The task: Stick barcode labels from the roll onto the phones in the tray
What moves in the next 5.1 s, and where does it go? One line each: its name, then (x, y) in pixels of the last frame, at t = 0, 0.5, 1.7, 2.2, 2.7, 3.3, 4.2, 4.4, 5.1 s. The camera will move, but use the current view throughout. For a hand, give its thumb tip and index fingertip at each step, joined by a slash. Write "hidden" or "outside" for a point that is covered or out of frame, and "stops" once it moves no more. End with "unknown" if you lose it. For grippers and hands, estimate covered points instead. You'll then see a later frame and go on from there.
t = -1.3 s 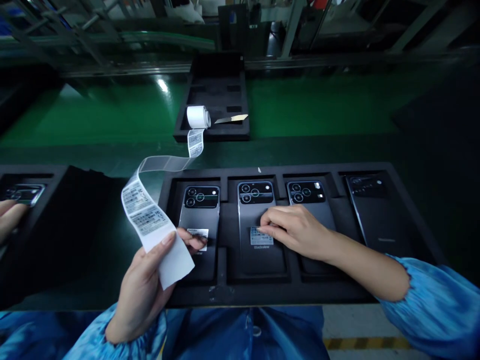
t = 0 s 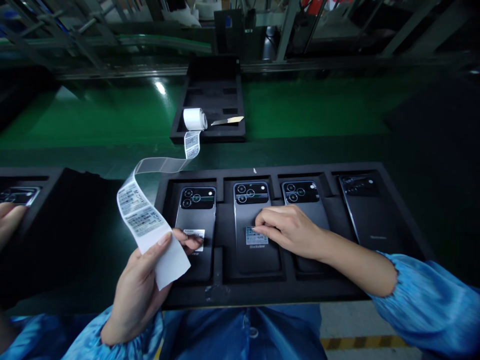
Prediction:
roll of barcode labels with trailing strip: (142, 168) (142, 168) (145, 171) (144, 171) (143, 170) (145, 170) (157, 166) (159, 168) (167, 175)
single barcode label: (257, 236) (257, 236) (254, 235) (254, 234) (253, 229) (250, 229) (260, 230) (267, 252) (267, 252)
left hand: (173, 231)/(183, 235) (174, 231)/(184, 236) (175, 230)/(187, 235) (174, 230)/(187, 238) (173, 230)/(187, 240) (171, 231)/(187, 241) (179, 237)/(177, 225) unknown
right hand: (256, 226)/(262, 233) (256, 226)/(262, 233) (252, 248)/(261, 225) (251, 242)/(262, 226) (249, 224)/(258, 217) (240, 233)/(233, 196) (246, 246)/(237, 196) (242, 269)/(230, 217) unknown

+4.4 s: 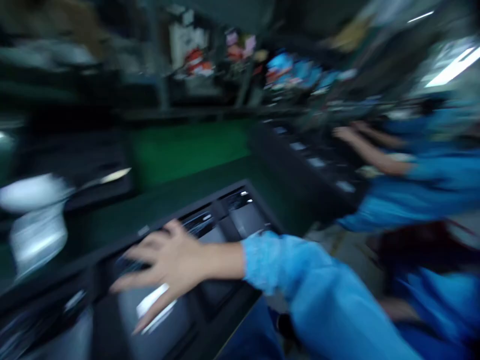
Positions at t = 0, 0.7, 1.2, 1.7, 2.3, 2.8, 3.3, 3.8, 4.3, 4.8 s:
single barcode label: (155, 306) (155, 306) (155, 306) (152, 297) (146, 285) (140, 298) (144, 300) stops
dark gray smartphone: (154, 303) (158, 283) (160, 272) (153, 279) (141, 273) (133, 287) stops
small blade with yellowish handle: (103, 180) (103, 180) (103, 180) (103, 180) (93, 164) (174, 262) stops

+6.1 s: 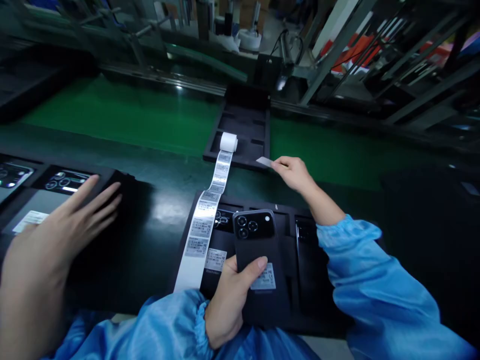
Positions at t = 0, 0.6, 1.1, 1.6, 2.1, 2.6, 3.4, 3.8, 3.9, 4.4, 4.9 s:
single barcode label: (263, 277) (262, 274) (261, 276) (262, 280) (261, 279) (263, 282) (266, 274) (266, 279) (265, 280) (271, 282) (271, 282)
dark gray smartphone: (260, 265) (259, 261) (259, 263) (261, 266) (259, 267) (261, 266) (265, 265) (265, 264) (265, 264) (268, 267) (272, 269)
small blade with yellowish handle: (270, 163) (296, 262) (292, 287) (273, 203) (263, 162) stops
left hand: (264, 258)/(266, 254) (260, 252)/(262, 249) (266, 258)/(266, 257) (269, 264)/(266, 259) (271, 264)/(268, 259) (270, 265)/(268, 254) (277, 289)/(272, 266) (277, 290)/(271, 269) (276, 289)/(271, 267) (275, 300)/(272, 265) (275, 306)/(276, 273)
right hand: (274, 165)/(275, 172) (302, 264)/(298, 264) (311, 302)/(295, 285) unknown

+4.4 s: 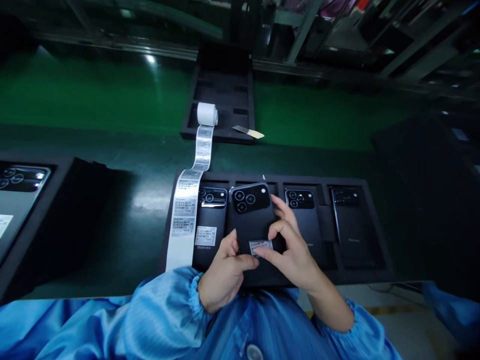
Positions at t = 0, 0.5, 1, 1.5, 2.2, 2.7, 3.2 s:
left hand: (265, 262)/(261, 231) (265, 267)/(265, 238) (263, 269)/(267, 233) (266, 270)/(267, 233) (265, 252)/(265, 231) (239, 222)/(254, 220) (244, 226)/(254, 222)
right hand: (257, 245)/(271, 242) (263, 239)/(270, 220) (251, 245)/(275, 195) (256, 229)/(276, 187) (267, 225)/(273, 190) (263, 230)/(269, 196) (266, 254)/(273, 207)

